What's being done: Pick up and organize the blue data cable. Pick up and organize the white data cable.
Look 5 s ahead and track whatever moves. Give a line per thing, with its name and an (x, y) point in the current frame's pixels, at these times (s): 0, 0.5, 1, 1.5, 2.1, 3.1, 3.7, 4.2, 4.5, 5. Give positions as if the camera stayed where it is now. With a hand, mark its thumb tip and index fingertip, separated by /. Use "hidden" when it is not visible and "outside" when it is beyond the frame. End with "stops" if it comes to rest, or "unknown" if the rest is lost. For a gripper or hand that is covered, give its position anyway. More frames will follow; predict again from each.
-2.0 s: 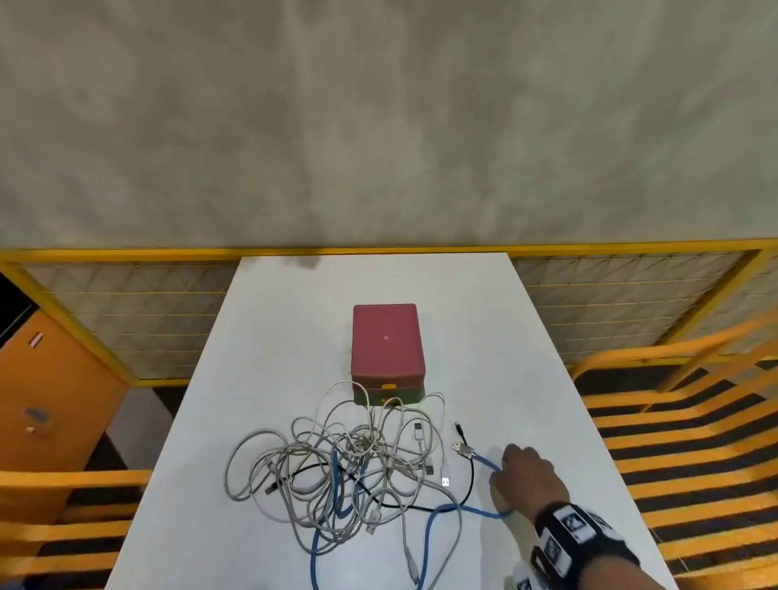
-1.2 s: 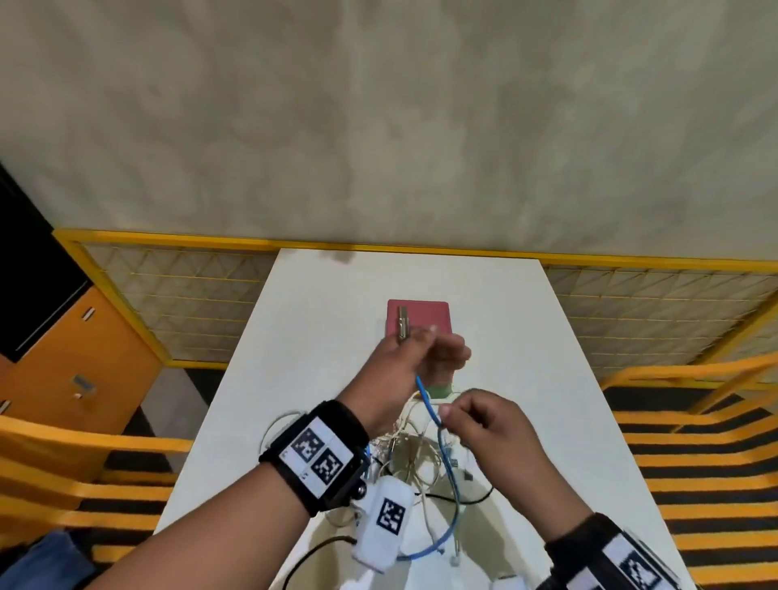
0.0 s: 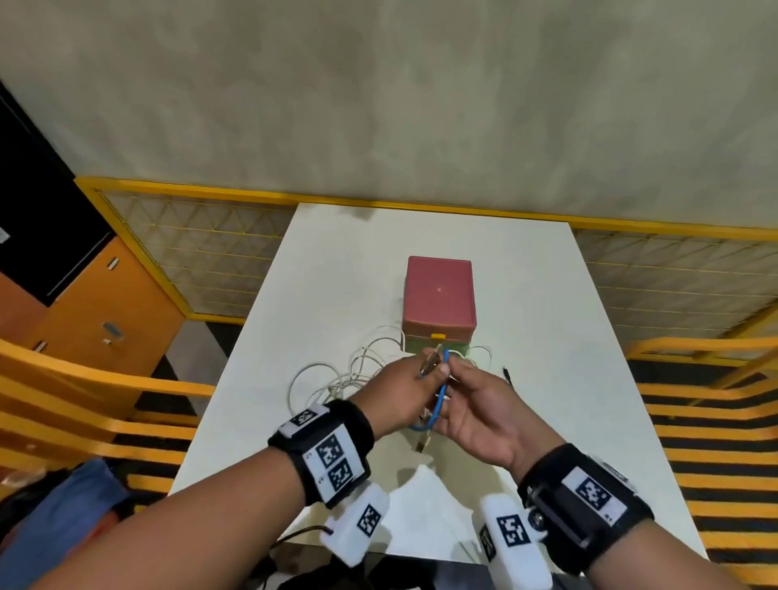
blue data cable: (438, 404) (429, 500) (434, 512) (434, 496) (398, 505) (394, 508) (403, 476) (401, 467) (406, 453) (427, 430)
tangled white data cables: (359, 375) (359, 375) (359, 375) (359, 375) (359, 375) (359, 375) (359, 375) (445, 378) (437, 369) (476, 364)
left hand: (453, 367)/(461, 377) (400, 469)/(379, 491) (440, 395)/(439, 413) (419, 432)/(391, 444) (410, 487)/(383, 487) (410, 377)/(393, 405) (390, 297)/(418, 335) (389, 311)/(420, 349) (406, 310)/(425, 332) (457, 322)/(442, 331)
right hand: (443, 358)/(422, 355) (443, 373)/(436, 373) (433, 368)/(413, 369) (424, 378)/(419, 376) (443, 353)/(435, 354) (465, 420)/(454, 419) (483, 437)/(471, 441) (473, 461)/(463, 454) (449, 386)/(445, 386) (457, 330)/(463, 322)

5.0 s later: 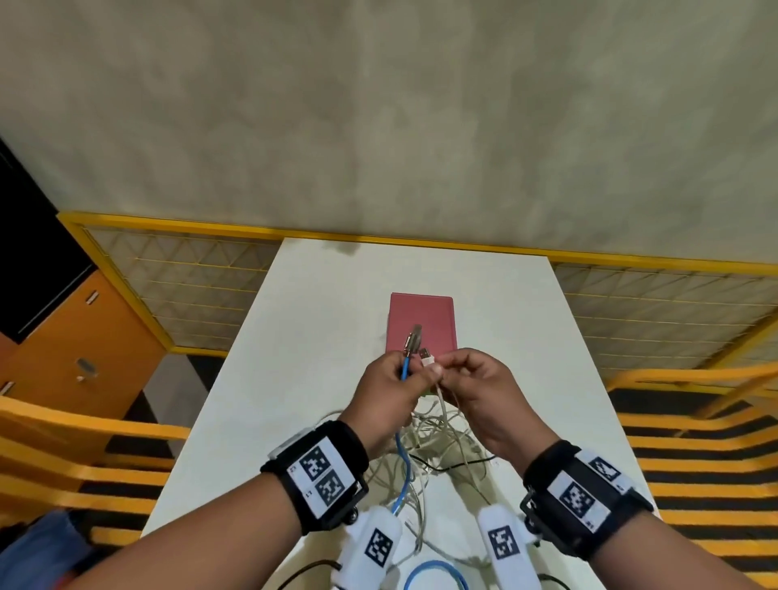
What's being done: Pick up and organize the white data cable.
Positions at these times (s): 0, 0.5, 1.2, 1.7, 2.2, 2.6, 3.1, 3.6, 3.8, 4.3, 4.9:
blue data cable: (405, 482) (402, 483) (383, 494) (316, 495) (338, 503) (287, 545) (354, 511) (311, 535) (347, 508) (324, 553) (354, 500)
tangled white data cables: (435, 438) (424, 450) (397, 470) (380, 426) (388, 474) (389, 442) (386, 490) (386, 491) (379, 489) (393, 433) (389, 480)
left hand: (434, 367)/(420, 377) (412, 364)/(406, 356) (370, 335)/(395, 376) (253, 298)/(268, 345) (409, 430)/(396, 426) (359, 514)/(332, 498) (421, 429)/(405, 427) (388, 434)/(359, 443) (422, 422)/(402, 424) (401, 520)/(383, 505) (418, 411)/(410, 417)
right hand: (435, 375)/(441, 367) (458, 393)/(458, 387) (404, 367)/(397, 373) (426, 384)/(423, 385) (418, 372)/(394, 383) (428, 386)/(412, 387) (412, 398)/(397, 397) (416, 399)/(400, 403) (408, 394)/(389, 389) (422, 389)/(410, 376) (415, 386)/(394, 384)

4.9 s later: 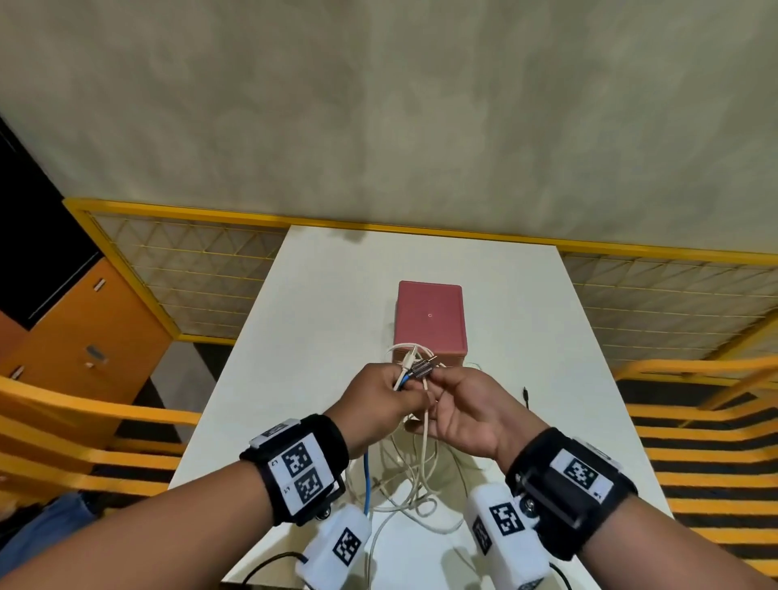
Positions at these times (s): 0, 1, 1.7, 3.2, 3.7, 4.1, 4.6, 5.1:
blue data cable: (367, 484) (327, 548) (345, 493) (406, 432) (411, 432) (396, 423) (354, 520) (338, 504)
tangled white data cables: (413, 462) (397, 414) (430, 413) (420, 455) (422, 455) (418, 418) (413, 421) (406, 438)
left hand: (430, 398)/(423, 403) (405, 521)/(389, 520) (378, 361)/(386, 400) (418, 331)/(454, 365) (436, 337)/(457, 340) (407, 311)/(439, 325) (400, 426)/(404, 457) (389, 398)/(389, 426)
right hand: (426, 373)/(405, 371) (442, 361)/(438, 367) (459, 518)/(455, 547) (426, 415)/(429, 398) (439, 406)/(427, 405) (434, 401)/(455, 412) (442, 355)/(437, 363) (441, 369)/(430, 366)

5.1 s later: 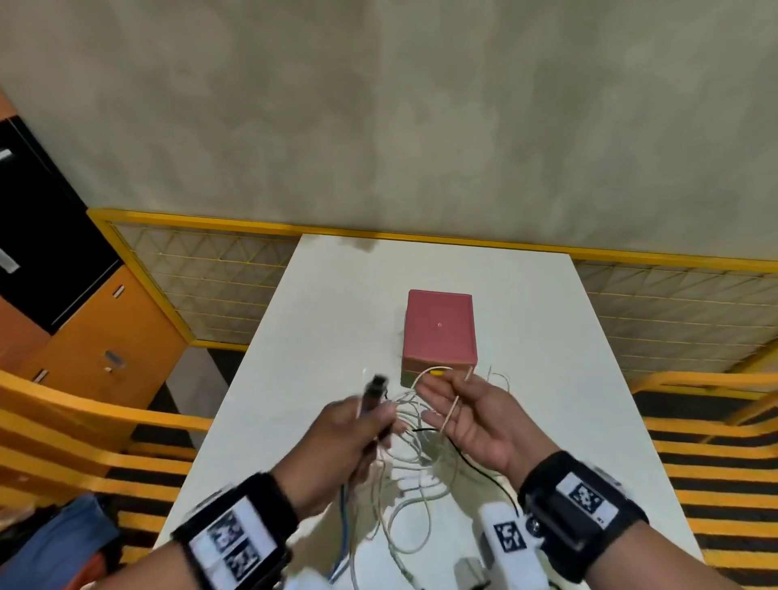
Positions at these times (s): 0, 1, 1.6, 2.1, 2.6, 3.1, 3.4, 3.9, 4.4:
blue data cable: (344, 517) (352, 522) (337, 569) (343, 501) (370, 482) (376, 456) (390, 445) (421, 441) (397, 425)
tangled white data cables: (413, 450) (414, 455) (426, 433) (440, 432) (461, 423) (443, 421) (450, 423) (445, 437) (423, 406)
left hand: (396, 409)/(396, 438) (412, 425)/(401, 419) (421, 544)/(417, 534) (358, 360)/(383, 381) (397, 345)/(428, 384) (401, 337)/(444, 357) (410, 335)/(435, 332) (439, 334)/(465, 341) (399, 307)/(436, 318)
right hand: (450, 380)/(438, 377) (462, 370)/(458, 371) (485, 367)/(475, 365) outside (487, 487)/(474, 481) (497, 478)/(482, 456) (484, 376)/(494, 376) (448, 348)/(433, 341) (443, 392)/(413, 432)

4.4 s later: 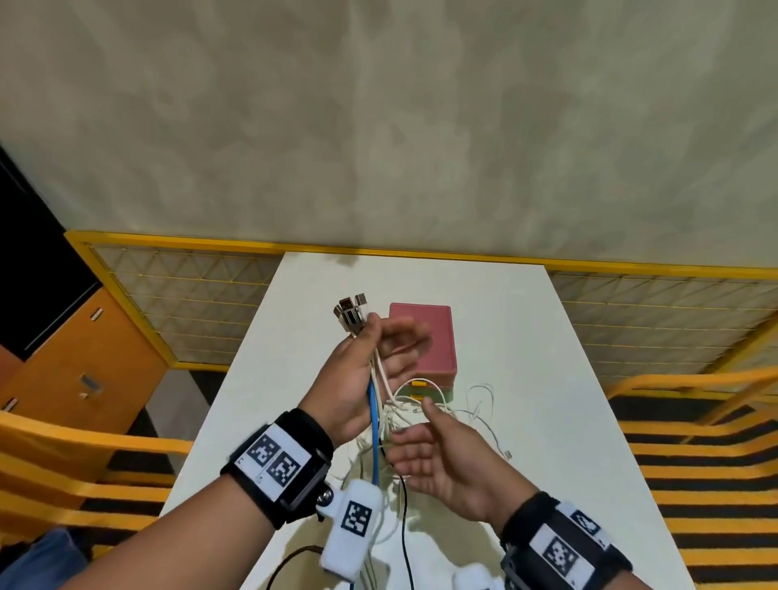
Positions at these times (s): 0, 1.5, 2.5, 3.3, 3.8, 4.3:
blue data cable: (374, 432) (314, 548) (326, 526) (352, 510) (312, 519) (347, 503)
tangled white data cables: (401, 414) (382, 438) (394, 464) (401, 475) (411, 416) (388, 487)
left hand: (374, 317)/(411, 327) (347, 589)/(337, 576) (384, 442)/(383, 451) (402, 421)/(405, 431) (360, 425)/(360, 442) (402, 416)/(401, 429)
right hand: (421, 400)/(393, 440) (424, 381)/(413, 386) (410, 376)/(410, 389) (402, 406)/(392, 406) (466, 369)/(458, 365) (395, 402)/(386, 420)

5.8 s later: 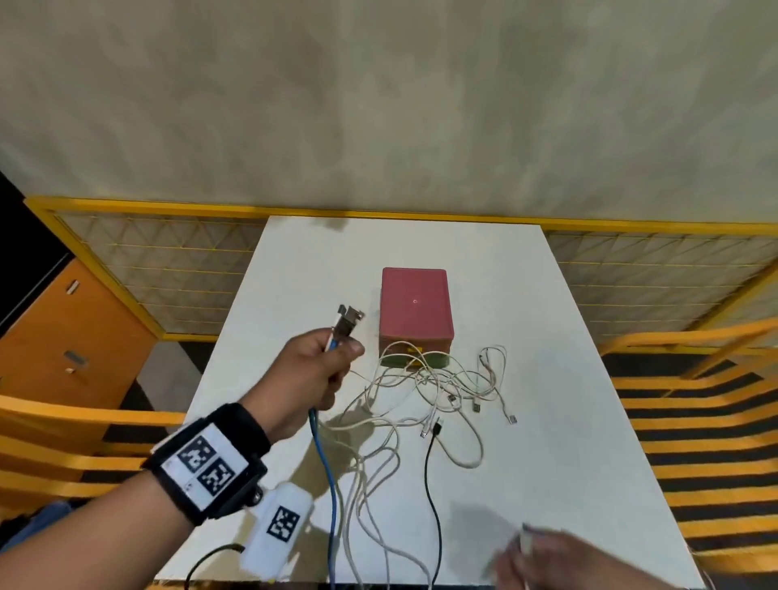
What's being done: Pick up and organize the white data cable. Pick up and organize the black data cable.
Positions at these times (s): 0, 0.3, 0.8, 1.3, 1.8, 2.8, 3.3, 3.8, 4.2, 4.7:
blue data cable: (329, 474) (338, 470) (345, 440) (361, 437) (351, 451) (386, 450) (382, 450) (344, 546) (254, 528) (326, 530)
tangled white data cables: (395, 420) (394, 427) (386, 421) (388, 437) (379, 445) (399, 456) (399, 469) (393, 547) (341, 518) (354, 531)
black data cable: (433, 505) (433, 505) (443, 515) (429, 505) (440, 530) (457, 530) (440, 509) (456, 538) outside outside
left hand: (356, 346)/(351, 357) (362, 333)/(368, 344) (371, 335)/(370, 336) (374, 326)/(398, 356) (351, 336)/(391, 342) (399, 346)/(425, 362) (378, 330)/(388, 366) (399, 434)/(378, 485) (305, 407)/(295, 451) (358, 412)/(386, 450)

